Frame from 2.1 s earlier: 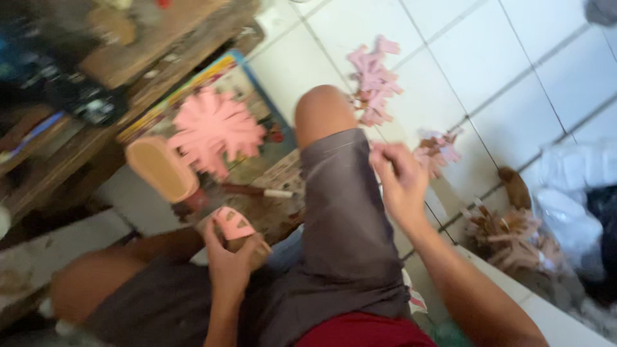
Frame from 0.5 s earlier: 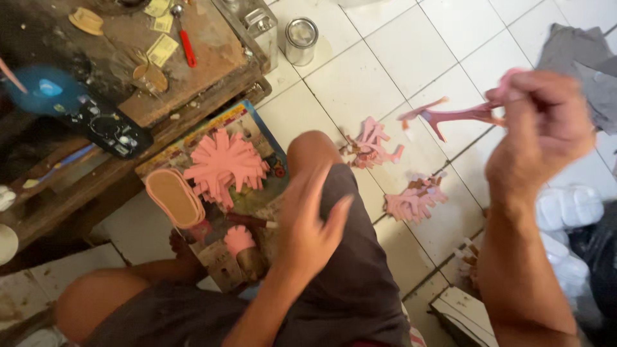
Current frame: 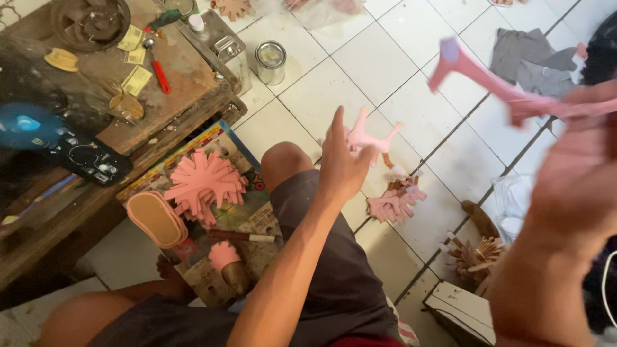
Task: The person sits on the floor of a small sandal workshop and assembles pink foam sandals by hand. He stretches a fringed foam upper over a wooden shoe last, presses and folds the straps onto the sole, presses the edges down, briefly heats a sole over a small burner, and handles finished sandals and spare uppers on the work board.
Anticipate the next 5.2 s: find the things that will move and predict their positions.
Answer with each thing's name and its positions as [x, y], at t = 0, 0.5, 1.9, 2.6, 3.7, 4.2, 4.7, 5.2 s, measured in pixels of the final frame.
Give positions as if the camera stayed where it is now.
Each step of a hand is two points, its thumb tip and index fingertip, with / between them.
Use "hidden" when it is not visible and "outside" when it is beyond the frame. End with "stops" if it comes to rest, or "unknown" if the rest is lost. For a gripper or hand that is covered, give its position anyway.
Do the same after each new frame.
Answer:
wooden shoe last with pink sandal upper: [229, 266] [229, 266] [229, 266] [229, 266] [218, 255] [209, 258] [221, 262] [233, 256]
pink foam heel strap: [516, 96] [283, 231] [257, 264] [243, 264] [259, 262] [253, 256] [253, 259] [259, 253]
left hand: [368, 147]/[343, 113] [247, 240]/[258, 219] [263, 280]/[270, 287] [233, 276]/[252, 261] [221, 244]/[206, 233] [208, 261]/[220, 245] [236, 267]/[227, 245] [220, 272]/[227, 247]
right hand: [597, 93]/[592, 96] [331, 200]/[325, 179] [282, 263]/[267, 235] [259, 294]/[257, 277] [275, 271]/[273, 257] [267, 262]/[259, 239] [260, 277]/[252, 240] [267, 260]/[260, 229]

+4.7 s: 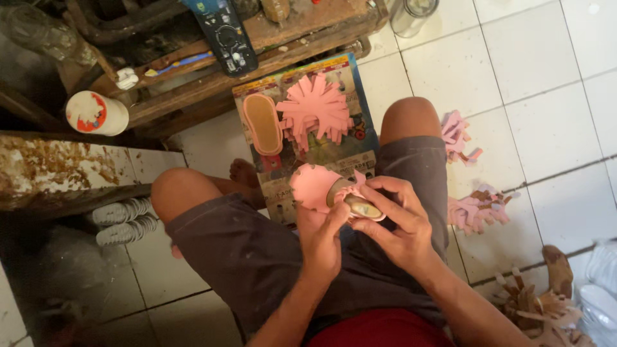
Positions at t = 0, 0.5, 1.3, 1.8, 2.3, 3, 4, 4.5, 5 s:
wooden shoe last with pink sandal upper: [330, 193] [342, 192] [320, 218] [316, 216] [316, 209] [322, 198] [240, 218] [243, 219] [244, 221]
pink foam heel strap: [357, 203] [365, 201] [346, 221] [340, 220] [336, 211] [353, 202] [247, 223] [253, 218] [252, 221]
left hand: [340, 204]/[335, 179] [322, 201]/[333, 181] [326, 239]/[320, 206] [320, 232]/[310, 202] [308, 213]/[315, 194] [335, 234]/[318, 201] [251, 220]/[235, 221] [247, 221]/[236, 218] [246, 222]/[237, 216]
right hand: [355, 223]/[366, 185] [371, 211]/[375, 178] [343, 258]/[358, 219] [341, 250]/[350, 211] [348, 226]/[348, 193] [351, 219]/[357, 188] [257, 222]/[239, 205] [245, 195]/[239, 195] [243, 200]/[238, 198]

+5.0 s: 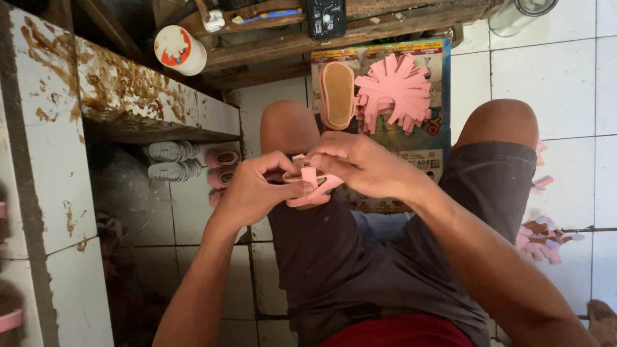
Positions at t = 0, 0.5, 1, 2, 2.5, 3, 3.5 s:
wooden shoe last with pink sandal upper: [308, 187] [301, 187] [323, 206] [356, 176] [372, 173] [365, 190] [357, 182]
pink foam heel strap: [314, 189] [309, 184] [329, 196] [351, 190] [368, 181] [365, 205] [344, 203]
left hand: [306, 189]/[298, 181] [310, 196]/[298, 190] [318, 232]/[311, 216] [315, 214]/[348, 205] [332, 201]/[380, 194] [334, 202]/[374, 195] [331, 220]/[314, 211]
right hand: [313, 166]/[307, 162] [311, 185]/[315, 179] [324, 226]/[320, 193] [348, 144]/[343, 150] [355, 139]/[354, 149] [355, 158]/[369, 149] [375, 181]/[355, 135]

